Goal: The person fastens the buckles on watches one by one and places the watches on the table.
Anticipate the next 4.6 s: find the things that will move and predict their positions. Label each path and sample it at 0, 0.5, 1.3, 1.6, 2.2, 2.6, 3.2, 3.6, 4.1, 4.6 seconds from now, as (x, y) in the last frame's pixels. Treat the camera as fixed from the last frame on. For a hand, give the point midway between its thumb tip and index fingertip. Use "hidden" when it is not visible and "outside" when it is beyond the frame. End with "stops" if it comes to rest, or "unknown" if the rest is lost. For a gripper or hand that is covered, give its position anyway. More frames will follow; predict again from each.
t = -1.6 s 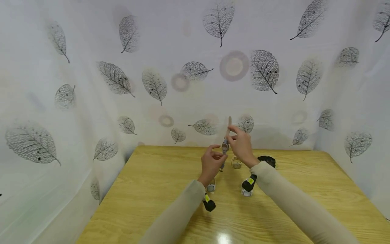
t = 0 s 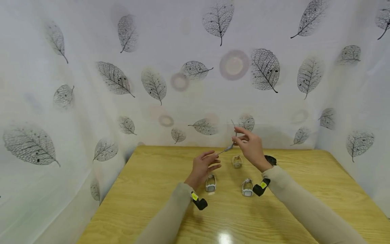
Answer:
gray wristwatch: (229, 148) (224, 150) (219, 156) (220, 158) (219, 161) (219, 165) (216, 167) (216, 168) stops
left hand: (216, 153) (208, 148) (204, 145) (205, 145) (209, 148) (212, 152) (214, 153) (214, 153) (215, 154) (218, 159)
right hand: (233, 133) (230, 137) (227, 144) (230, 143) (228, 147) (225, 150) (221, 154) (221, 155) stops

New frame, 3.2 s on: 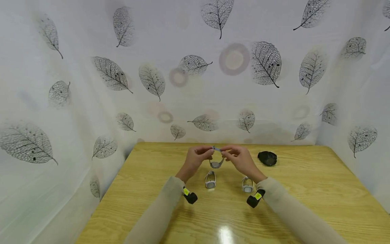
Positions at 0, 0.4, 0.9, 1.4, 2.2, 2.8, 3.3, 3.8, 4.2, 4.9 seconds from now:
left hand: (214, 150) (214, 150) (215, 151) (218, 156) (216, 154) (219, 155) (220, 154) (221, 156) stops

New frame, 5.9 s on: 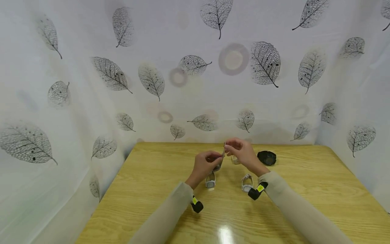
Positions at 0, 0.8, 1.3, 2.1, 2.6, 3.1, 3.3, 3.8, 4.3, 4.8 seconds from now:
right hand: (224, 146) (223, 149) (223, 151) (220, 155) (220, 155) (220, 157) (221, 156) (220, 158) stops

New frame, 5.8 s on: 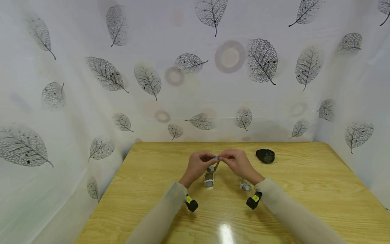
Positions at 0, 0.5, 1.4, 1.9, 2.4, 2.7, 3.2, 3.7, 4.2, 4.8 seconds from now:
gray wristwatch: (212, 168) (212, 167) (212, 161) (214, 160) (215, 160) (214, 159) (211, 155) (208, 157) stops
left hand: (217, 159) (217, 158) (210, 148) (211, 150) (213, 156) (211, 155) (209, 153) (207, 155) stops
right hand: (218, 158) (217, 157) (215, 156) (217, 156) (217, 156) (215, 154) (212, 151) (210, 153) stops

